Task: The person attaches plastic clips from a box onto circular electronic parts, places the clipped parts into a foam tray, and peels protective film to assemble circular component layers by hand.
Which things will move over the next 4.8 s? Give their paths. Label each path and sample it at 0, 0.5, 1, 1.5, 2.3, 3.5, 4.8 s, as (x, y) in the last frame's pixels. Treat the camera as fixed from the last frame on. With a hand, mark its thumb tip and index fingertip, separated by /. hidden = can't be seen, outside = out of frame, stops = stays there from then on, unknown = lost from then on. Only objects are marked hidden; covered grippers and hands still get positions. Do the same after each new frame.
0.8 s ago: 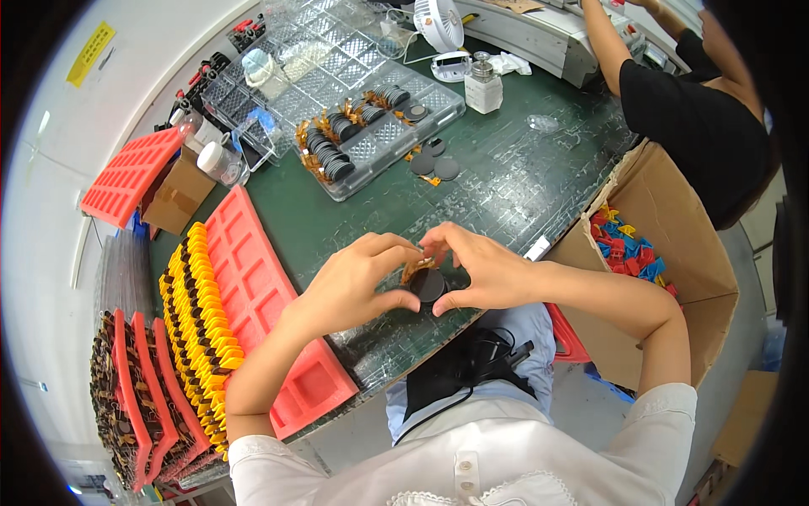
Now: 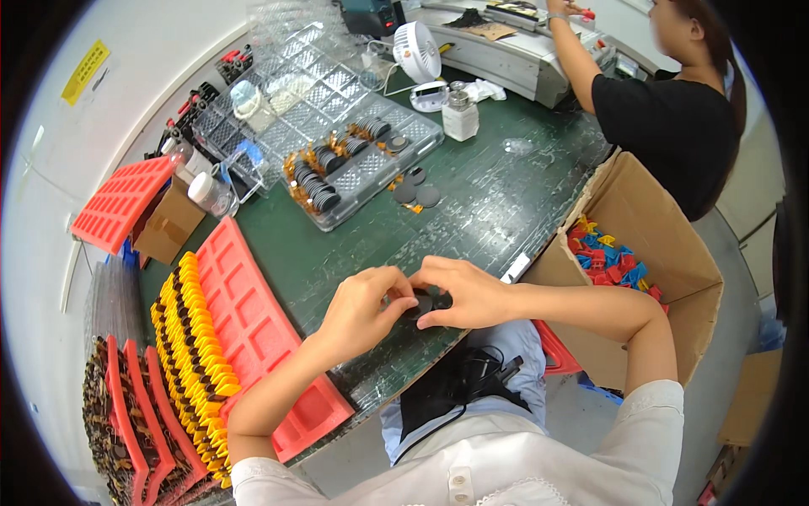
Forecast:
black round disc with orange flex cable: (427, 304) (420, 265) (446, 220) stops
black round disc with orange flex cable: hidden (419, 306) (419, 306) (419, 306) (419, 306) (423, 305) (405, 238)
clear round protective film: hidden (310, 251) (299, 244) (298, 249) (357, 227) (277, 265) hidden
small bunch of clear films: (518, 147) (518, 147) (516, 145) (515, 145) (370, 198) (285, 242) (285, 242)
left hand: (409, 302)/(405, 295) (305, 247)/(302, 239) (296, 237)/(296, 235) (298, 241)/(296, 237) (358, 217)/(355, 203) (402, 317)/(397, 307) (285, 254)/(279, 255)
right hand: (426, 326)/(418, 291) (427, 287)/(417, 255) (485, 165)/(483, 142) (519, 150)/(527, 136) (374, 184)/(379, 191) (431, 321)/(415, 283) (407, 261)/(410, 237)

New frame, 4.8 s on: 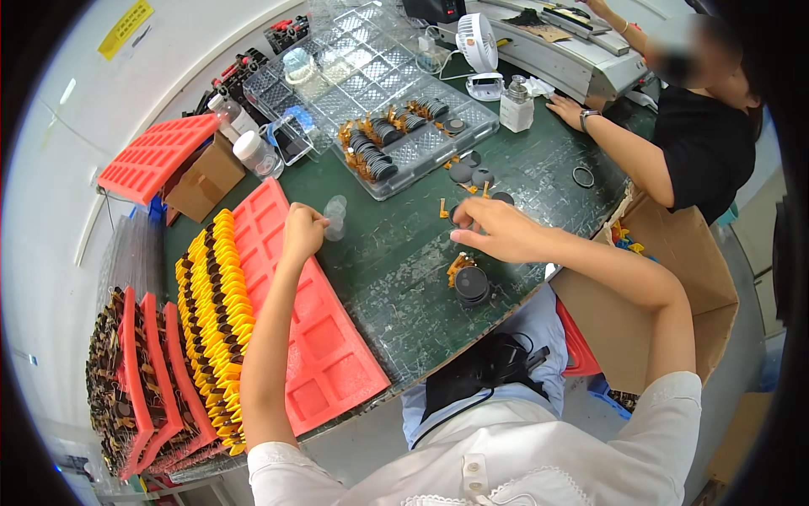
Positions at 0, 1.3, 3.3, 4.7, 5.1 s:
black round disc with orange flex cable: (471, 282) (457, 234) (433, 195) stops
black round disc with orange flex cable: hidden hidden (472, 276) (501, 226) (501, 226)
left hand: (327, 222)/(321, 222) (408, 231)/(401, 230) (352, 226)/(344, 220) (347, 236)/(337, 229) (455, 267)/(452, 253)
right hand: (460, 238)/(464, 216) (455, 249)/(444, 201) (473, 299)/(461, 257) (482, 299)/(465, 255) (480, 293)/(455, 254)

